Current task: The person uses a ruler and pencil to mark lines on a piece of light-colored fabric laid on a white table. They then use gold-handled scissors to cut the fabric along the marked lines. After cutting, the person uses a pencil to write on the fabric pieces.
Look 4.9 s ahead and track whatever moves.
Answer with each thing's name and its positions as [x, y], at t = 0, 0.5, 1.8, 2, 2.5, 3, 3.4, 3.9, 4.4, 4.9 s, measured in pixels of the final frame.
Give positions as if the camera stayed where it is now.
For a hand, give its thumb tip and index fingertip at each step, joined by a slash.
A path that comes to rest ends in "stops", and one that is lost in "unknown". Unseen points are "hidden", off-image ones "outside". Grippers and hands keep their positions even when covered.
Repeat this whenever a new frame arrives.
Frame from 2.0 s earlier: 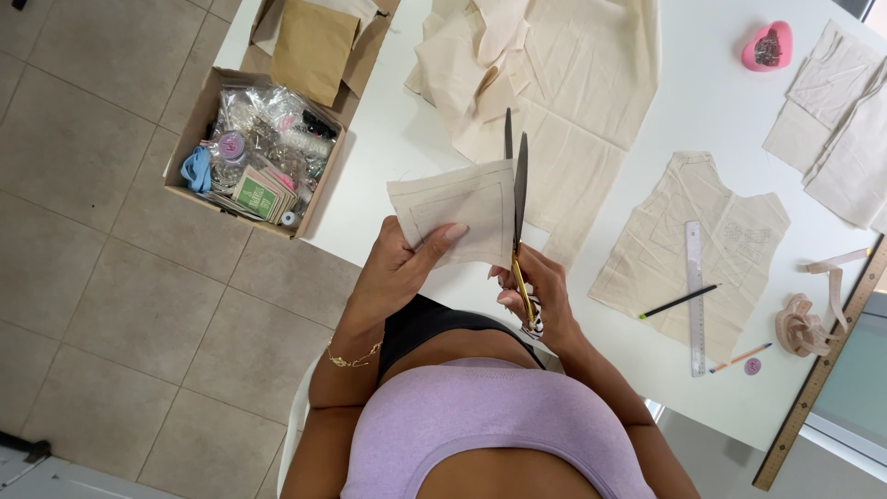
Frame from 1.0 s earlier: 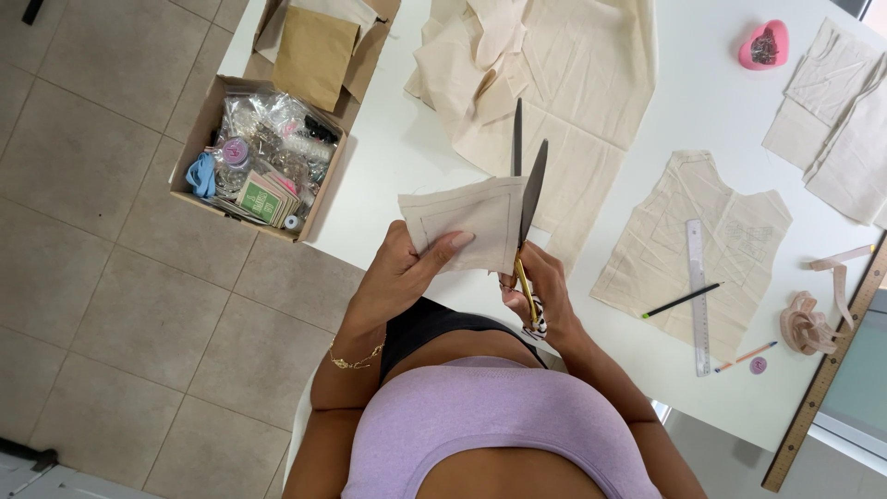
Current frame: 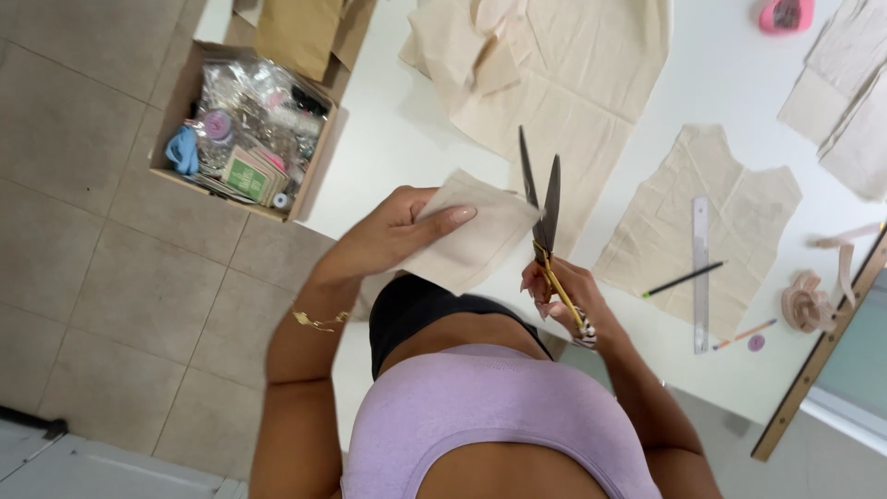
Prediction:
gold-handled scissors: [543, 252] [558, 292] [558, 283] [558, 285] [558, 282] [558, 281] [552, 277] [553, 279] [551, 278] [546, 276]
small cream fabric rectangle: [468, 231] [473, 241] [489, 245] [487, 243] [491, 244] [488, 247] [489, 255] [488, 257] [490, 261] [490, 267]
left hand: [456, 217]/[475, 224] [472, 214]/[474, 244] [496, 219]/[463, 254] [496, 216]/[462, 253] [505, 220]/[467, 255] [498, 224]/[462, 254] [501, 228]/[468, 260] [502, 230]/[470, 262] [502, 235]/[470, 268] [505, 243]/[470, 273]
right hand: [549, 314]/[529, 290] [559, 336]/[558, 316] [563, 334]/[561, 314] [565, 336]/[565, 318] [563, 334]/[566, 316] [562, 332]/[564, 319] [557, 331]/[559, 311] [557, 330]/[559, 315] [556, 328]/[556, 312] [549, 328]/[552, 310]

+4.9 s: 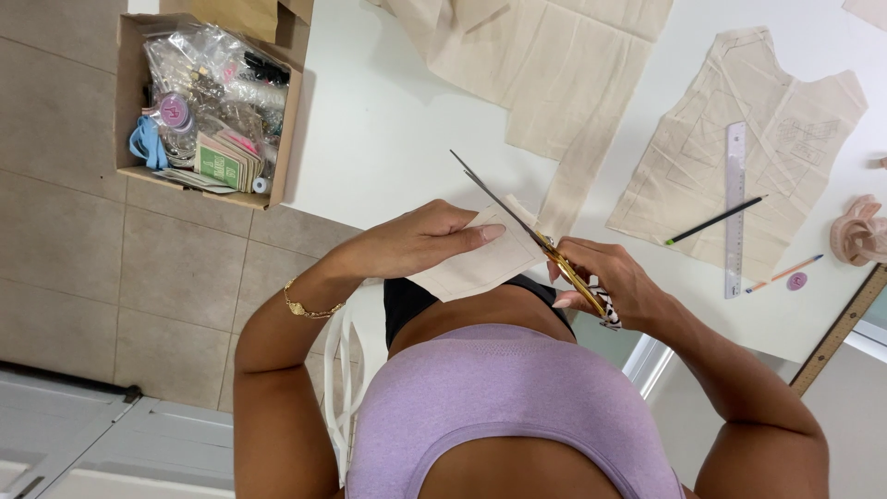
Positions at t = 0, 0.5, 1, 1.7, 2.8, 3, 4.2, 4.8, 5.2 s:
gold-handled scissors: [547, 245] [542, 243] [542, 241] [564, 126] [528, 203] [525, 195] [519, 196] stops
small cream fabric rectangle: [477, 252] [477, 255] [468, 255] [422, 188] [414, 96] [402, 107] [376, 140] [375, 142] [380, 147]
left hand: [491, 225]/[456, 260] [492, 228]/[464, 265] [486, 228]/[462, 266] [291, 208]/[414, 117] [413, 146]/[424, 107] [390, 150]/[391, 102] [381, 170]/[371, 119] [386, 174]/[375, 115] [396, 176]/[382, 115]
right hand: [552, 303]/[557, 281] [546, 302]/[549, 278] [542, 299]/[550, 274] [484, 165]/[517, 177] [502, 257]/[513, 209] [503, 251]/[524, 206] [505, 257]/[532, 207] [509, 252]/[536, 214] [511, 255]/[537, 216]

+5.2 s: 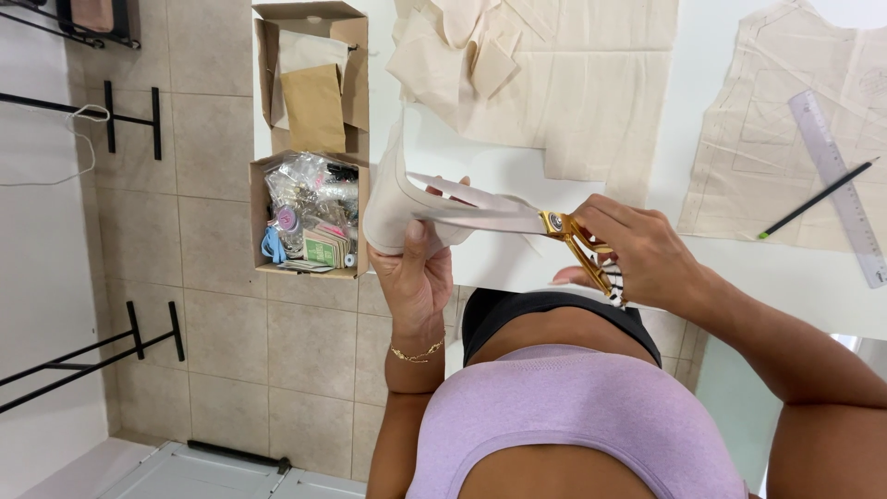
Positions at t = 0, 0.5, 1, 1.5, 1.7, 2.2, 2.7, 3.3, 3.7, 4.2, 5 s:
gold-handled scissors: [552, 223] [545, 225] [545, 224] [548, 221] [544, 221] [538, 218] [540, 217] [540, 216] [539, 214] [543, 213] [624, 192]
small cream fabric rectangle: [407, 202] [413, 207] [415, 209] [416, 208] [417, 211] [419, 215] [421, 212] [423, 214] [426, 213] [429, 216] [399, 204]
left hand: [424, 222]/[405, 179] [427, 228]/[409, 190] [434, 232]/[411, 187] [427, 230]/[405, 189] [430, 230]/[410, 188] [439, 231]/[408, 188] [440, 230]/[409, 187] [444, 236]/[410, 189] [451, 233]/[417, 183] [451, 233]/[419, 184] [414, 221]/[395, 197]
right hand: [555, 273]/[573, 232] [548, 285]/[561, 230] [548, 276]/[561, 228] [553, 277]/[568, 230] [548, 279]/[564, 229] [544, 280]/[556, 222] [543, 272]/[562, 229] [545, 277]/[561, 225] [543, 271]/[561, 224] [548, 263]/[569, 228] [626, 242]/[644, 207]

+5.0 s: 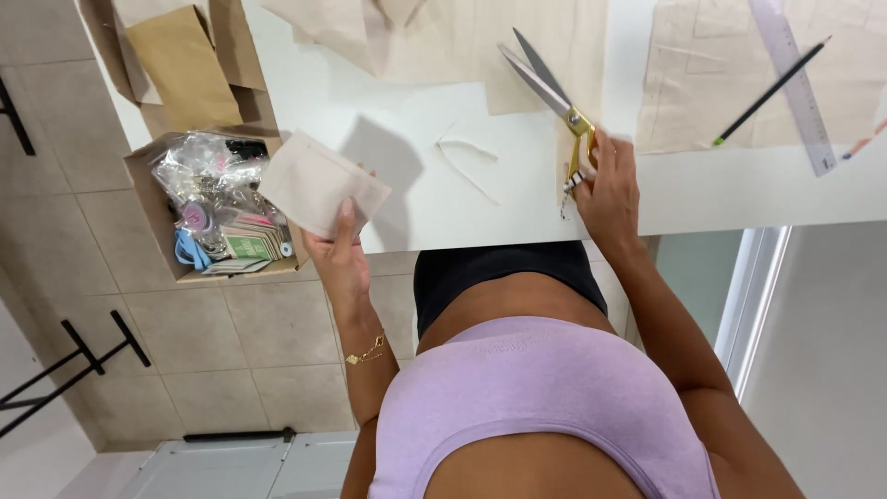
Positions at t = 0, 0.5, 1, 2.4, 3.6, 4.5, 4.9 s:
small cream fabric rectangle: [323, 186] [367, 149] [444, 132] [739, 10] [730, 8] [738, 26] [738, 26]
thin cream fabric strip: [463, 172] [461, 153] hidden hidden hidden hidden hidden
left hand: [346, 202]/[317, 178] [389, 171]/[371, 143] [448, 140]/[436, 117] [749, 7]/outside [706, 22]/outside [730, 23]/outside [648, 33]/[677, 2]
right hand: [583, 176]/[598, 135] [452, 171]/[473, 133] [700, 75]/[701, 74] [816, 18]/outside [767, 30]/outside [783, 28]/outside outside

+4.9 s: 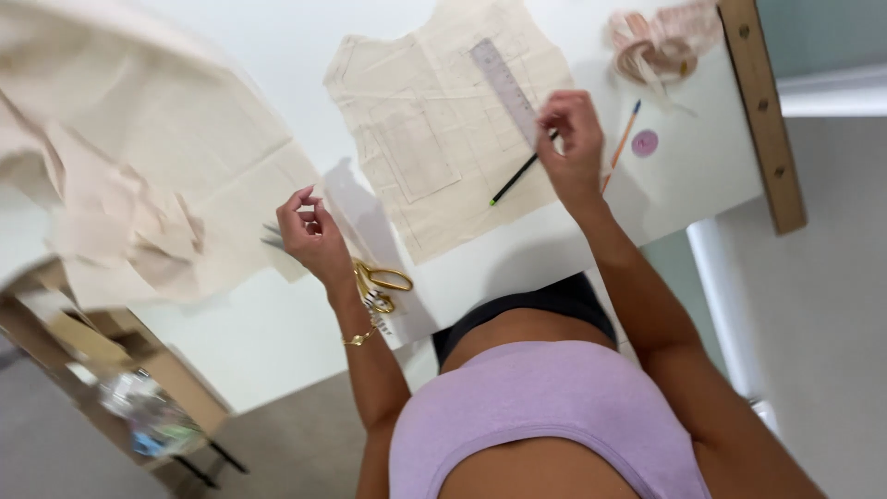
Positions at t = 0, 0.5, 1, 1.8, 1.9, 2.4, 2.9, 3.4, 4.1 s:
small cream fabric rectangle: [416, 150] [405, 161] [405, 145] [406, 151] [407, 152] [415, 157] [412, 144] [418, 145] [439, 147]
left hand: [314, 210]/[311, 189] [385, 152]/[365, 136] [383, 140]/[367, 116] [370, 140]/[364, 131] [371, 141]/[363, 132] [369, 136]/[367, 141] [379, 125]/[373, 130] [387, 124]/[382, 131] [398, 136]/[393, 138]
right hand: [541, 121]/[542, 120] [409, 130]/[398, 115] [409, 126]/[397, 95] [403, 121]/[407, 113] [404, 120]/[405, 113] [413, 114]/[424, 112] [420, 98]/[423, 98] [424, 100]/[431, 99] [447, 111]/[459, 110]

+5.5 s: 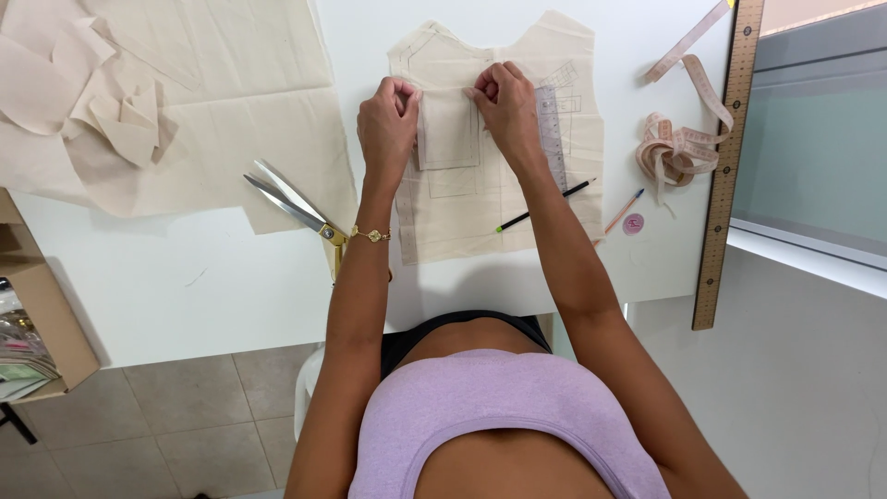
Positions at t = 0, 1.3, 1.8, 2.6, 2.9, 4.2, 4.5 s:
small cream fabric rectangle: [448, 129] [457, 161] [459, 158] [459, 161] [438, 195] [496, 283] [505, 267]
left hand: [415, 94]/[412, 101] [424, 130]/[424, 137] [425, 140]/[407, 121] [448, 170]/[420, 132] [443, 197]/[388, 149] [432, 294]/[435, 288] [453, 295]/[457, 290]
right hand: [468, 90]/[479, 96] [474, 125]/[484, 132] [482, 106]/[494, 96] [479, 132]/[487, 137] [463, 197]/[471, 186] [515, 290]/[516, 276] [522, 282]/[524, 269]

